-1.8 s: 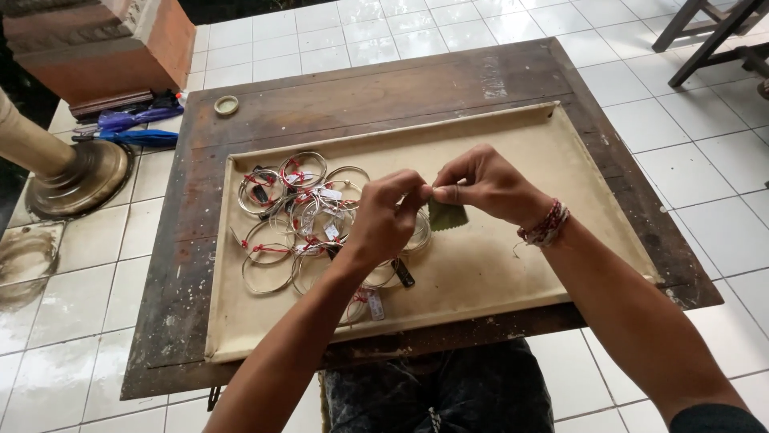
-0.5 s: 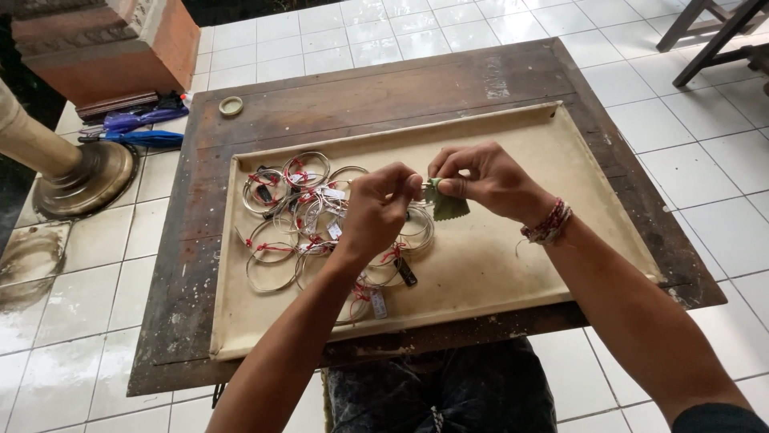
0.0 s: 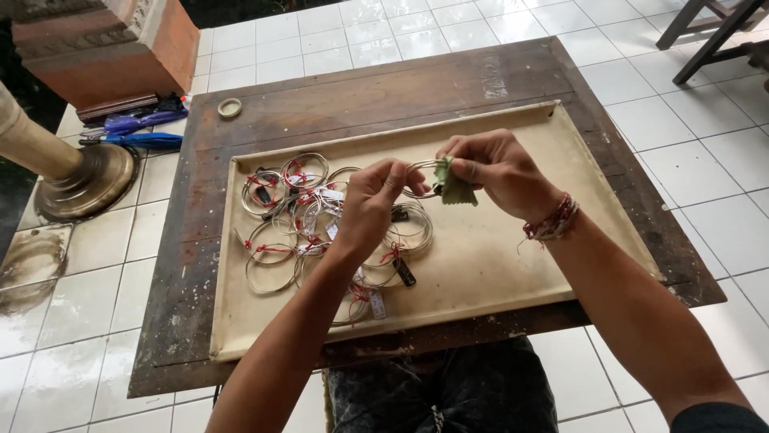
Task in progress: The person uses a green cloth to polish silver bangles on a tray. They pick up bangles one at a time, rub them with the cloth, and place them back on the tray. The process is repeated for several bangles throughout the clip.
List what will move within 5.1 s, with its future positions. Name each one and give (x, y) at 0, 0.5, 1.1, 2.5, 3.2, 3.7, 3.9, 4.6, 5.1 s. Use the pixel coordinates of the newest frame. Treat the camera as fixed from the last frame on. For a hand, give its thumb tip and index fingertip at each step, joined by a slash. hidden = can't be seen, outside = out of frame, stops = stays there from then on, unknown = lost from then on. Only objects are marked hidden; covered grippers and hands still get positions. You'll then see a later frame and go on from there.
green polishing cloth: (454, 184) (446, 199) (440, 200) (440, 186) (429, 182) (428, 189) (429, 201) (430, 199) (434, 180)
bunch of silver bangles with black tag: (424, 179) (425, 187) (419, 188) (419, 179) (411, 174) (411, 185) (416, 198) (419, 195) (416, 178)
left hand: (407, 163)/(426, 184) (422, 185)/(424, 202) (417, 179)/(420, 194) (414, 163)/(427, 185) (396, 159)/(392, 197) (406, 163)/(406, 200) (420, 175)/(418, 212) (419, 172)/(419, 208) (405, 162)/(405, 199)
right hand: (444, 163)/(447, 177) (427, 183)/(427, 190) (424, 184)/(420, 188) (437, 162)/(432, 176) (437, 161)/(436, 176) (430, 166)/(431, 182) (424, 181)/(422, 195) (426, 180)/(426, 191) (438, 156)/(436, 172)

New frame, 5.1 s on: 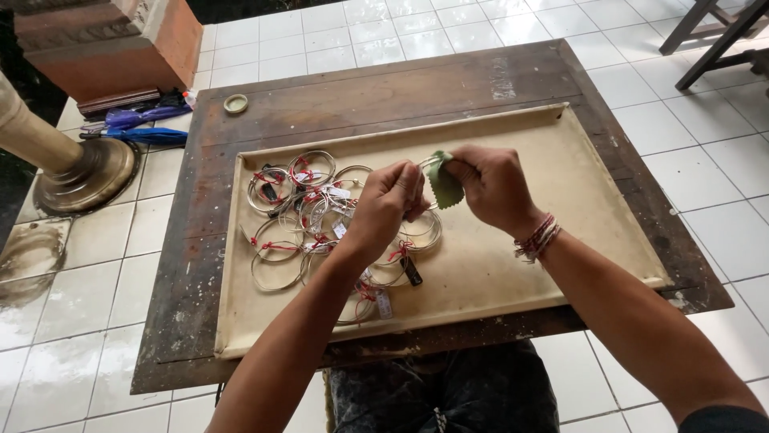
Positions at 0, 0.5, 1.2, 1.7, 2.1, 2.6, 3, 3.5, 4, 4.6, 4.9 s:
green polishing cloth: (443, 180) (443, 184) (439, 194) (440, 195) (441, 188) (440, 186) (444, 166) (460, 147) (423, 174) (435, 160) (433, 165)
bunch of silver bangles with black tag: (425, 178) (427, 182) (430, 199) (428, 198) (427, 189) (427, 188) (434, 170) (409, 164) (421, 195) (422, 171) (420, 171)
left hand: (415, 162)/(414, 199) (417, 167)/(416, 201) (424, 174)/(418, 205) (423, 174)/(420, 205) (420, 168)/(417, 200) (420, 167)/(414, 202) (434, 184)/(447, 182) (382, 152)/(400, 155) (418, 175)/(424, 184) (396, 155)/(411, 178) (398, 156)/(414, 177)
right hand: (447, 156)/(445, 173) (448, 158)/(444, 173) (444, 179)/(435, 183) (443, 174)/(430, 180) (444, 167)/(439, 179) (440, 167)/(436, 174) (453, 155)/(442, 164) (473, 136)/(460, 145) (434, 188)/(420, 184) (468, 134)/(443, 160) (447, 159)/(437, 156)

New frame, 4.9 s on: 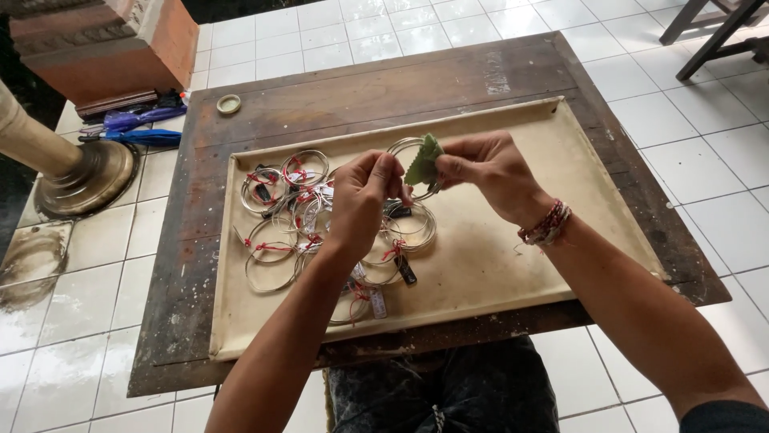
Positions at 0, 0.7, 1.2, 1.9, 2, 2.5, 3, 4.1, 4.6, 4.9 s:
green polishing cloth: (424, 162) (428, 156) (424, 164) (423, 176) (425, 175) (422, 177) (420, 181) (423, 175) (439, 165) (419, 170)
bunch of silver bangles with black tag: (411, 168) (408, 163) (412, 167) (415, 192) (416, 194) (411, 184) (420, 204) (422, 200) (438, 181) (424, 196)
left hand: (388, 154)/(404, 175) (382, 152)/(398, 171) (388, 154)/(402, 175) (406, 170)/(414, 194) (411, 172)/(419, 194) (396, 161)/(409, 183) (412, 176)/(422, 199) (415, 169)/(420, 201) (417, 166)/(432, 185) (427, 172)/(434, 199)
right hand: (437, 156)/(428, 153) (443, 159)/(437, 150) (439, 169)/(432, 160) (419, 177)/(424, 173) (422, 177)/(425, 174) (429, 174)/(429, 173) (422, 182)/(419, 183) (428, 173)/(429, 180) (440, 155)/(443, 156) (426, 168)/(425, 171)

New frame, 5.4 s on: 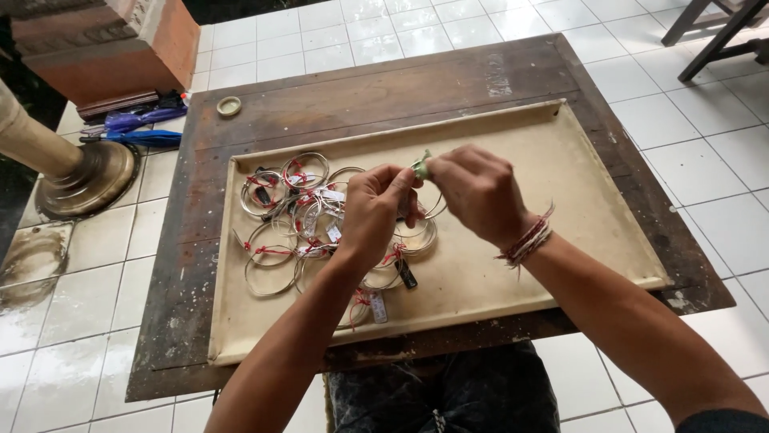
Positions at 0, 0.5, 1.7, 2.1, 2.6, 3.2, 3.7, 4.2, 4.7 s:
green polishing cloth: (422, 167) (422, 175) (421, 197) (424, 204) (425, 207) (437, 187) (431, 192) (439, 176) (437, 175)
bunch of silver bangles with black tag: (423, 194) (419, 191) (411, 195) (411, 204) (402, 202) (411, 181) (416, 191) (411, 174) (413, 171)
left hand: (409, 169)/(421, 184) (413, 170)/(425, 189) (410, 173)/(419, 177) (417, 192)/(424, 190) (412, 201)/(415, 205) (400, 170)/(411, 174) (416, 180)/(422, 194) (392, 162)/(400, 167) (390, 160)/(401, 162)
right hand: (428, 169)/(425, 173) (421, 173)/(421, 174) (430, 185)/(426, 192) (431, 194)/(424, 198) (427, 201)/(425, 208) (438, 182)/(438, 189) (429, 181)/(429, 189) (443, 166)/(442, 177) (444, 162)/(437, 170)

